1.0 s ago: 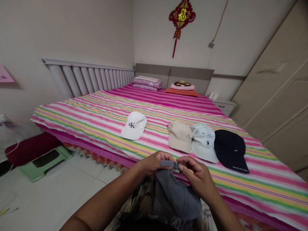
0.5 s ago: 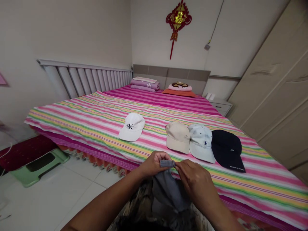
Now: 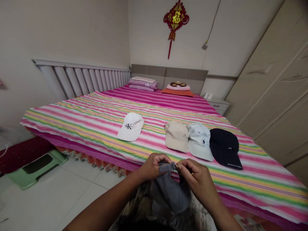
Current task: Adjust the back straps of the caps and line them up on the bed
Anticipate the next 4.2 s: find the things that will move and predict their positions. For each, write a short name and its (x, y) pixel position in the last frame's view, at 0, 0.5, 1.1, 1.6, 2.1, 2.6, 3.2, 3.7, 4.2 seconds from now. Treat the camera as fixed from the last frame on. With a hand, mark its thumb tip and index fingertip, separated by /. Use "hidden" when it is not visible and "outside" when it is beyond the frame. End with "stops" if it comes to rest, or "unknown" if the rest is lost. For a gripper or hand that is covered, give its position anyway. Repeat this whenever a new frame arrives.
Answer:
gray baseball cap: (171, 189) (169, 188) (165, 191) (166, 197) (164, 197) (162, 203) (157, 192) (153, 188) (155, 175)
left hand: (173, 168)/(172, 168) (171, 165)/(173, 167) (170, 163)/(167, 164) (170, 169)/(168, 168) (167, 165)/(166, 165) (166, 168)/(165, 169) (149, 151)/(150, 153) (145, 153)/(149, 151) (136, 187)/(139, 182)
right hand: (179, 163)/(179, 170) (177, 163)/(177, 170) (175, 170)/(172, 167) (174, 168)/(177, 174) (174, 170)/(169, 166) (176, 173)/(176, 175) (183, 160)/(186, 169) (163, 175)/(162, 172) (171, 146)/(169, 143)

